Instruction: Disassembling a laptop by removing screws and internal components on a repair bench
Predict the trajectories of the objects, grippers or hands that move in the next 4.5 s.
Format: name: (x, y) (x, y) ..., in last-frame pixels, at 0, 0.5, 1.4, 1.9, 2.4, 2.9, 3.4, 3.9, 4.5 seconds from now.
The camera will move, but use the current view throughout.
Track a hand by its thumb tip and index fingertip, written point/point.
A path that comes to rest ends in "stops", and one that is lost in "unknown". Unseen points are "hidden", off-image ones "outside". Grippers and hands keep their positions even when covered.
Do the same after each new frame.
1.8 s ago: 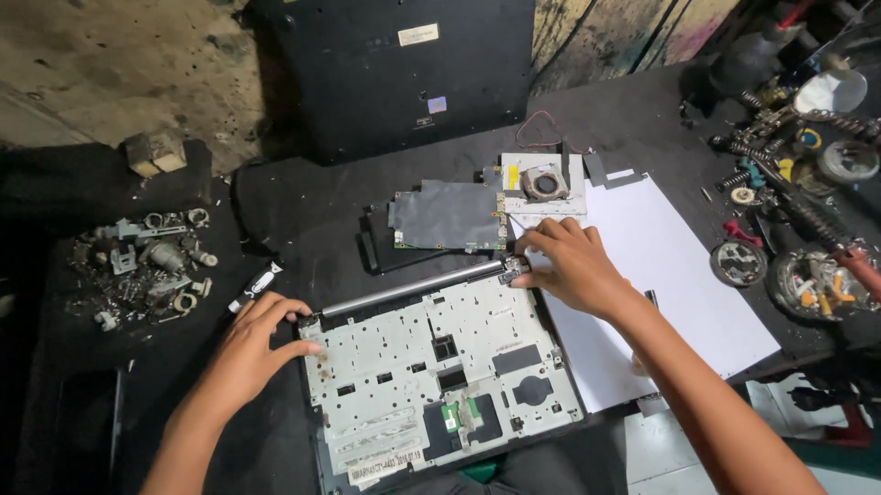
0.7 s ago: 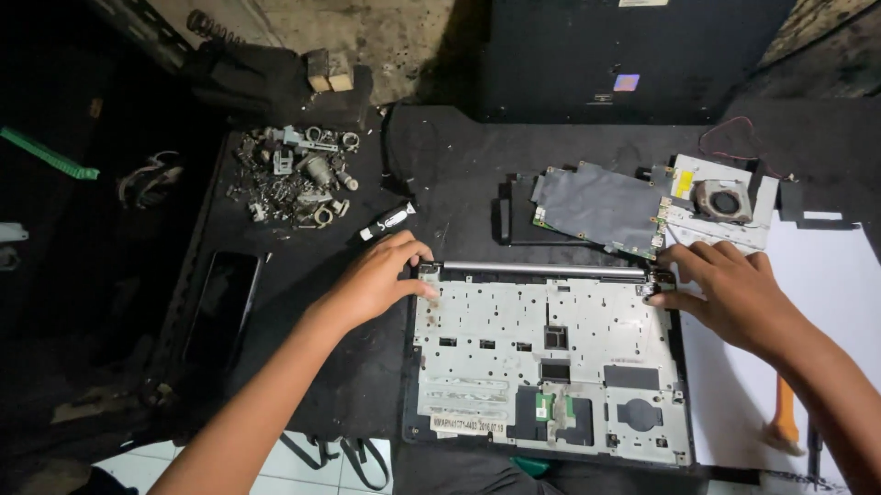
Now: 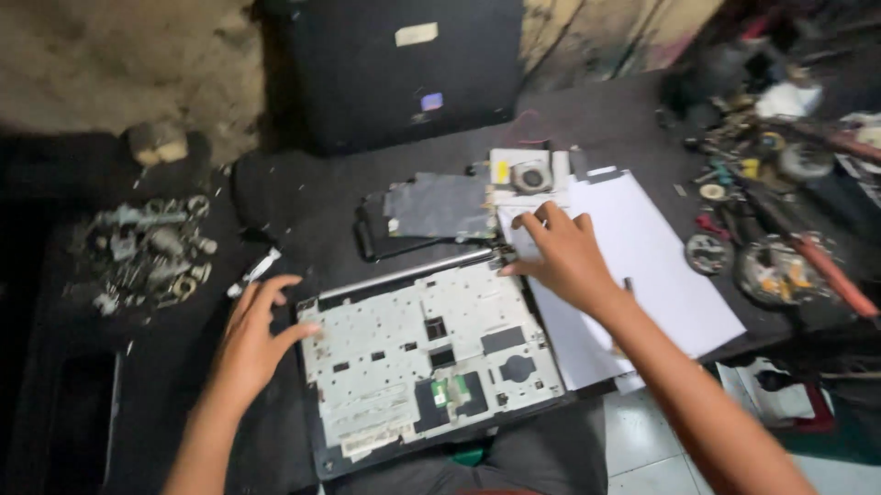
black precision screwdriver: (629, 289) (647, 302) (643, 237) (615, 190) (594, 195) (604, 195) (631, 211) (742, 346) (655, 371)
left hand: (314, 330)/(296, 284) (386, 360)/(385, 337) (384, 359)/(385, 341) (384, 359)/(386, 340) (384, 358)/(385, 340) (384, 359)/(385, 340) (386, 347)/(390, 328) (564, 374)/(560, 356) (536, 383)/(535, 370)
right hand: (511, 273)/(515, 226) (636, 318)/(654, 337) (626, 255)/(672, 213) (578, 210)/(633, 174) (565, 214)/(610, 181) (575, 208)/(628, 175) (593, 219)/(649, 188) (636, 345)/(742, 328) (581, 370)/(673, 345)

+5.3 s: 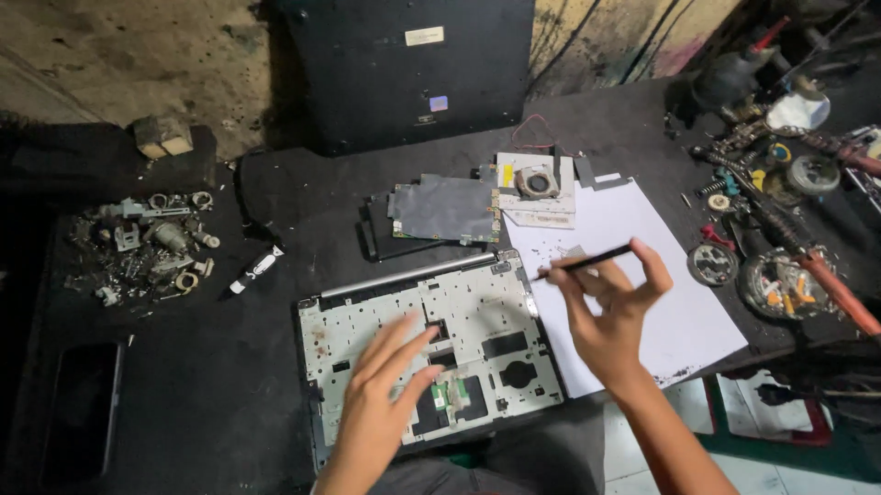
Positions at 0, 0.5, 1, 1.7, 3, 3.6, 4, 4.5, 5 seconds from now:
black precision screwdriver: (586, 261) (529, 232) (527, 239) (538, 242) (533, 239) (530, 241) (526, 242) (527, 242) (580, 225)
left hand: (435, 373)/(432, 326) (413, 379)/(410, 333) stops
right hand: (553, 279)/(621, 250) (521, 244)/(553, 209) (527, 253)/(551, 223) (530, 254)/(566, 229) (529, 251)/(557, 224) (519, 252)/(553, 229) (521, 255)/(544, 227) (522, 253)/(548, 228) (565, 229)/(611, 208)

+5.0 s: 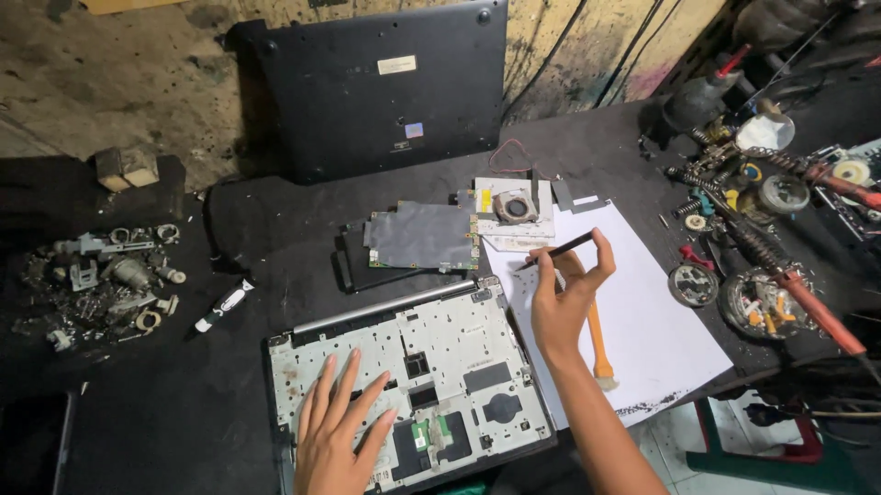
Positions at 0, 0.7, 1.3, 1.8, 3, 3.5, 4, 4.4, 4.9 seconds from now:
black precision screwdriver: (559, 250) (551, 259) (560, 258) (567, 265) (556, 263) (552, 261) (542, 260) (536, 258) (530, 273)
left hand: (393, 414)/(389, 370) (391, 416)/(385, 372) (508, 325)/(498, 298) (497, 288)/(501, 283) (498, 288)/(500, 282) (501, 290)/(497, 292) (500, 295)/(499, 296) (494, 293)/(490, 289) (466, 325)/(458, 317)
right hand: (544, 254)/(589, 232) (535, 260)/(584, 241) (557, 256)/(608, 229) (547, 268)/(623, 242) (540, 268)/(605, 242) (540, 265)/(600, 237) (534, 263)/(583, 235) (525, 271)/(578, 235) (514, 275)/(568, 255)

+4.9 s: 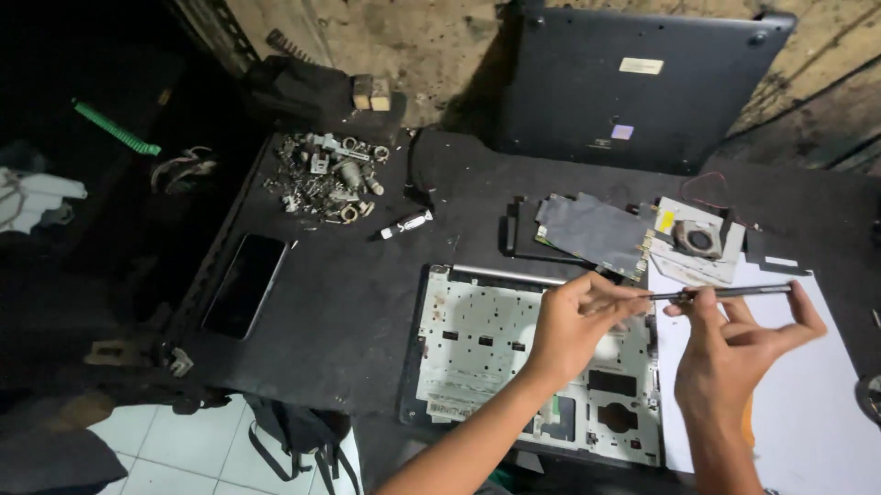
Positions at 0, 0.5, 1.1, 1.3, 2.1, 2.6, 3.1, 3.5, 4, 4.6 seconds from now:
black precision screwdriver: (727, 292) (507, 230) (451, 233) (442, 239) (444, 244) (449, 243) (445, 242) (442, 240) (438, 246) (440, 254)
left hand: (645, 311)/(634, 303) (503, 360)/(494, 298) (499, 363)/(490, 320) (499, 361)/(489, 321) (499, 360)/(489, 320) (499, 361)/(489, 321) stops
right hand: (708, 287)/(782, 290) (485, 243)/(543, 211) (441, 249)/(464, 209) (433, 264)/(448, 216) (435, 268)/(455, 219) (441, 263)/(458, 215) (440, 262)/(455, 219) (447, 261)/(455, 211) (441, 262)/(447, 220) (449, 270)/(448, 233)

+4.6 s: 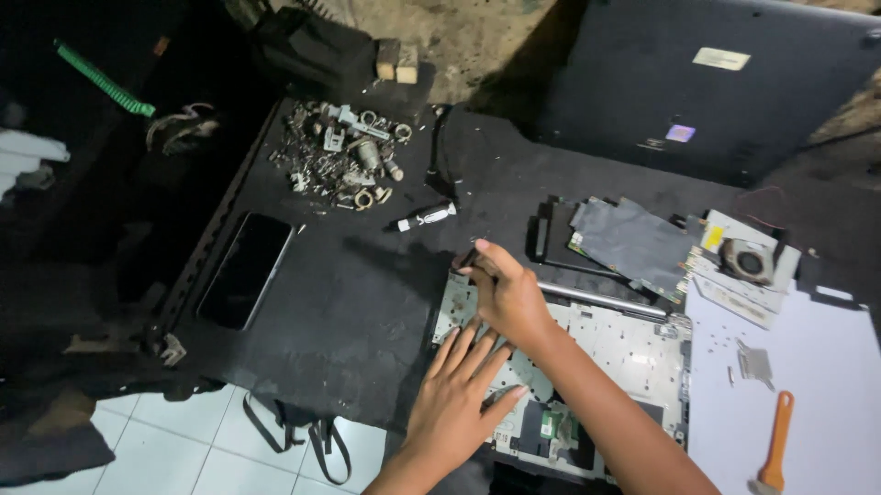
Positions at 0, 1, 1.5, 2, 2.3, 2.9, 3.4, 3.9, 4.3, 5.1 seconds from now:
black precision screwdriver: (468, 257) outside outside outside outside outside (842, 421) (716, 404) (705, 399) (699, 336)
laptop motherboard: (630, 246) (630, 246) (649, 247) (673, 278) (669, 370) (638, 370) (640, 365) (639, 362) (640, 361) (628, 353)
left hand: (524, 389)/(515, 340) (604, 355)/(609, 331) (675, 267)/(669, 218) (686, 300)/(685, 282) (669, 405)/(692, 394) (587, 389)/(581, 344) (580, 395)/(573, 331) (582, 396)/(572, 337) (578, 394)/(577, 329) (584, 392)/(579, 327)
right hand: (475, 274)/(481, 236) outside outside outside outside (865, 415)/outside (826, 419)/(831, 416) (679, 400)/(708, 384) (681, 399)/(700, 376) (679, 330)/(692, 342)

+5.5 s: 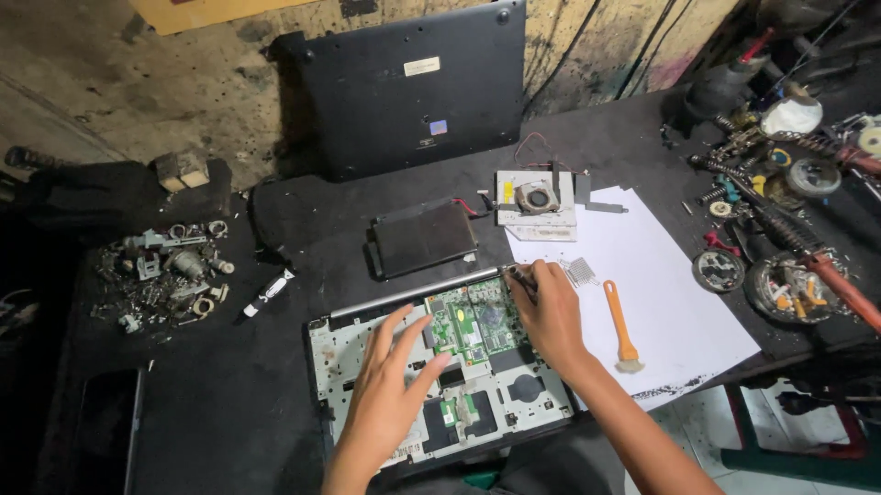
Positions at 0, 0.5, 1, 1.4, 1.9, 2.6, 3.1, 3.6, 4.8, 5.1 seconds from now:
black precision screwdriver: (523, 282) (517, 283) (518, 282) (516, 288) (514, 291) (518, 284) (517, 286) (499, 296) (636, 256) (626, 240)
left hand: (444, 355)/(433, 318) (496, 271)/(500, 268) (507, 268)/(497, 270) (506, 267)/(491, 268) (500, 268)/(497, 264) (504, 270)/(497, 272) (501, 269)/(485, 272) (499, 268)/(494, 269) (424, 411)/(409, 354) (430, 402)/(412, 353)
right hand: (509, 281)/(523, 288) (516, 286)/(523, 292) (516, 285)/(522, 293) (517, 287)/(515, 287) (517, 291)/(519, 296) (516, 284)/(522, 291) (521, 286)/(520, 290) (520, 294)/(512, 294) (636, 245)/(598, 259) (623, 233)/(607, 243)

